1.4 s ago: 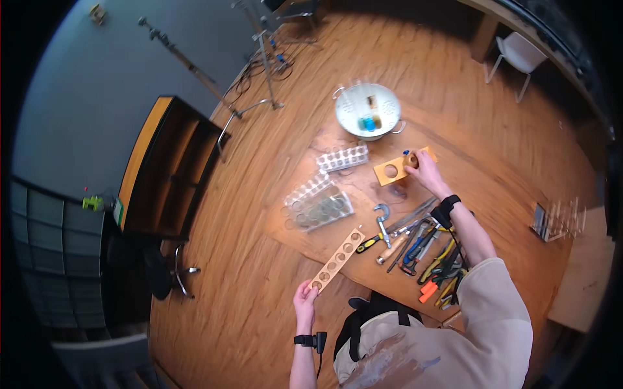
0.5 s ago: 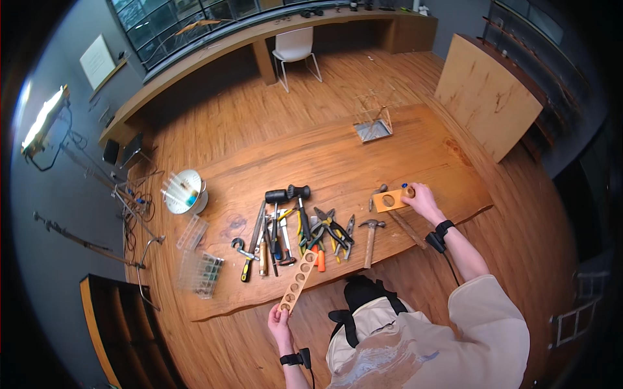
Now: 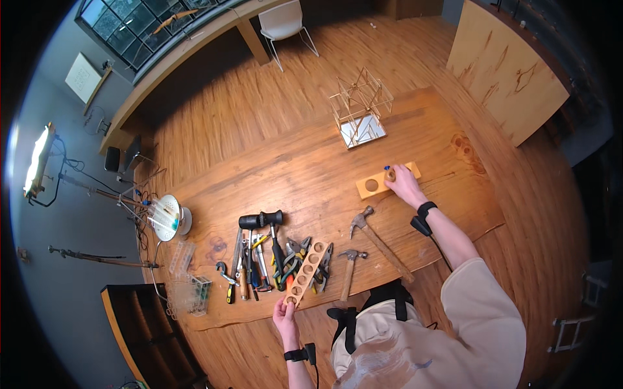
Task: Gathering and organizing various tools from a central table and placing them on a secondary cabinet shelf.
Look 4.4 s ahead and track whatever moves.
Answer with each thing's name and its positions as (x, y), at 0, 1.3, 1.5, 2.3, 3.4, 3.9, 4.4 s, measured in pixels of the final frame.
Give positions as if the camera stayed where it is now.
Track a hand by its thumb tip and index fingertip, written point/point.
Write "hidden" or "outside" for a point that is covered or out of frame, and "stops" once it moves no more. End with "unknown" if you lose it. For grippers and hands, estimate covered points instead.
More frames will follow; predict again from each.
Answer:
wooden three-hole rack with bottle: (387, 180) (371, 152) stops
wooden six-hole test tube rack: (306, 273) (327, 255) (330, 253) (367, 196) (376, 163) stops
left hand: (290, 303)/(285, 297) (313, 290)/(304, 285) (314, 288)/(306, 283) (345, 215)/(340, 211) (356, 181)/(353, 176) (325, 212)/(324, 213) (274, 303)/(276, 301)
right hand: (387, 182)/(394, 172) (369, 153)/(375, 145) (369, 154)/(376, 144) (394, 186)/(393, 183) (405, 162)/(404, 159) (410, 184)/(409, 186) (342, 218)/(342, 218)

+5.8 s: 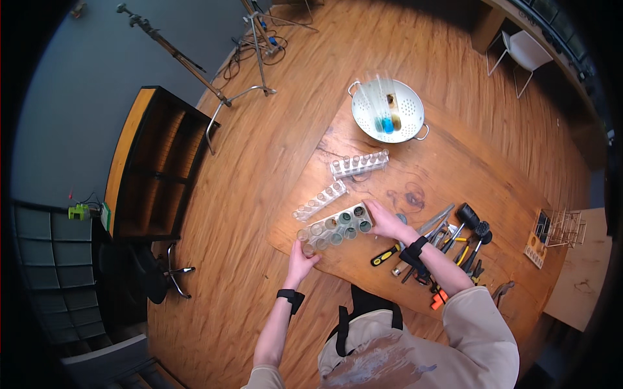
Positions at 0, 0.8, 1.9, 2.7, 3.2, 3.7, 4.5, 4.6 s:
clear rack filled with glass tubes: (336, 228) (340, 233) (476, 296) (523, 228) (525, 207) (521, 204) stops
left hand: (318, 255)/(308, 237) (323, 250)/(318, 231) (431, 293)/(438, 260) (491, 228)/(495, 210) (497, 205)/(500, 193) (496, 203)/(500, 186) (374, 233)/(366, 229) (349, 239)/(340, 233)
right hand: (366, 231)/(364, 201) (369, 234)/(365, 211) (479, 303)/(495, 269) (518, 249)/(527, 227) (522, 227)/(531, 207) (516, 223)/(523, 205) (497, 250)/(497, 248) (490, 249)/(490, 246)

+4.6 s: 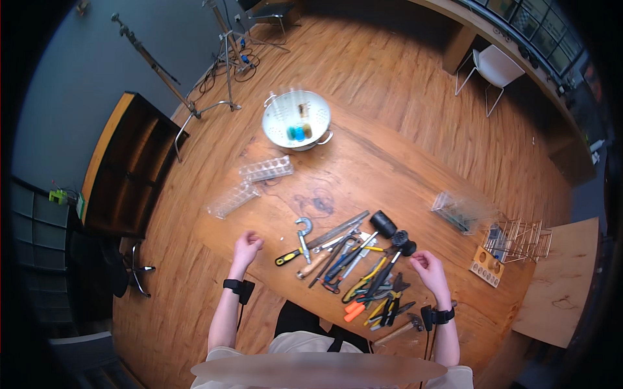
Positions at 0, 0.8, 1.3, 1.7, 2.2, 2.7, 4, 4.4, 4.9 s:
empty clear plastic test tube rack: (233, 199) (232, 199) (242, 212) (320, 236) (436, 258) (456, 239) (450, 231) (452, 225) (452, 225)
left hand: (263, 239)/(257, 234) (228, 214)/(225, 207) (229, 225)/(227, 218) (291, 234)/(290, 225) (405, 246)/(408, 233) (425, 230)/(427, 216) (422, 224)/(421, 213) (349, 214)/(348, 208) (249, 204)/(244, 196)
right hand: (412, 260)/(414, 257) (290, 236)/(296, 231) (295, 244)/(302, 236) (347, 252)/(357, 235) (443, 272)/(443, 272) (462, 253)/(463, 255) (457, 251)/(460, 251) (437, 258)/(440, 255) (326, 203)/(331, 197)

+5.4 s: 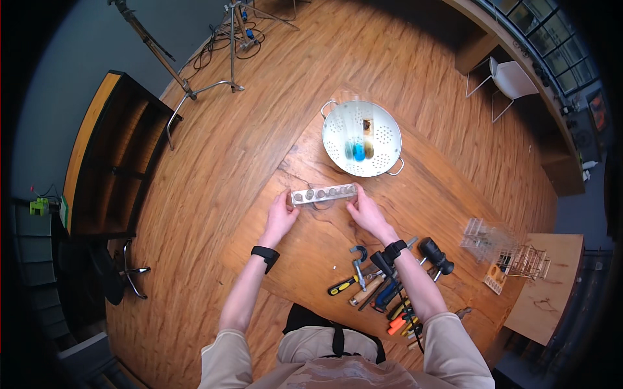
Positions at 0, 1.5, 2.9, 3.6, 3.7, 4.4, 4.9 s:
empty clear plastic test tube rack: (324, 194) (454, 274) (473, 263) stops
left hand: (298, 208)/(288, 190) (419, 262)/(421, 243) (451, 252)/(449, 241) stops
right hand: (349, 203)/(355, 184) (459, 283)/(467, 271) (474, 272)/(476, 269) stops

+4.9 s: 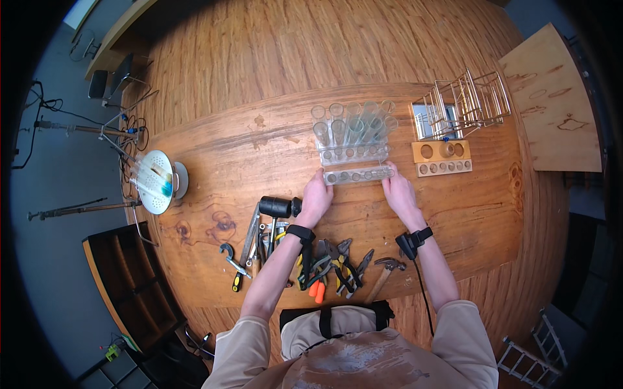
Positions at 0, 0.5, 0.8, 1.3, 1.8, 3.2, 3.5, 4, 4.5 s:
long wooden-handled claw hammer: (423, 255) (423, 255) (423, 255) (425, 253) (428, 249) (428, 252) (420, 281) (307, 370) (245, 373)
short wooden-handled claw hammer: (382, 280) (382, 280) (382, 280) (382, 280) (382, 280) (372, 289) (321, 335) (316, 358) (311, 370)
left hand: (328, 181)/(321, 169) (317, 192)/(311, 180) (287, 219)/(284, 213) (266, 256)/(264, 251) (292, 280)/(291, 274) (375, 295)/(362, 290) (332, 333)/(325, 327) (322, 354)/(327, 354) (315, 364)/(321, 367)
right hand: (387, 178)/(389, 161) (409, 195)/(413, 187) (431, 228)/(434, 226) (422, 251)/(434, 248) (428, 255)/(441, 249) (425, 254)/(430, 248) (423, 273)/(426, 268) (321, 349)/(328, 348) (251, 358)/(256, 359)

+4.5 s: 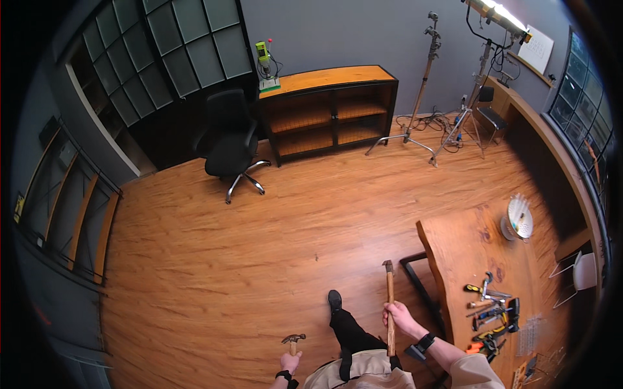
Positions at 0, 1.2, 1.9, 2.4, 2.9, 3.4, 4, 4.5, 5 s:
long wooden-handled claw hammer: (390, 303) (350, 116) (321, 81) (303, 88) (293, 91) stops
short wooden-handled claw hammer: (293, 349) (292, 155) (294, 108) (276, 101) (267, 96) (263, 97) (259, 102) (259, 102) (265, 97)
left hand: (302, 353)/(297, 360) (296, 157)/(292, 165) (297, 108)/(297, 113) (279, 101)/(277, 105) (270, 96)/(268, 99) (267, 96)/(264, 100) (263, 102)/(261, 106) (263, 101)/(260, 106) (267, 98)/(265, 101)
right hand: (386, 303)/(386, 309) (349, 119)/(350, 126) (318, 82)/(324, 87) (300, 89)/(306, 92) (291, 92)/(297, 95) stops

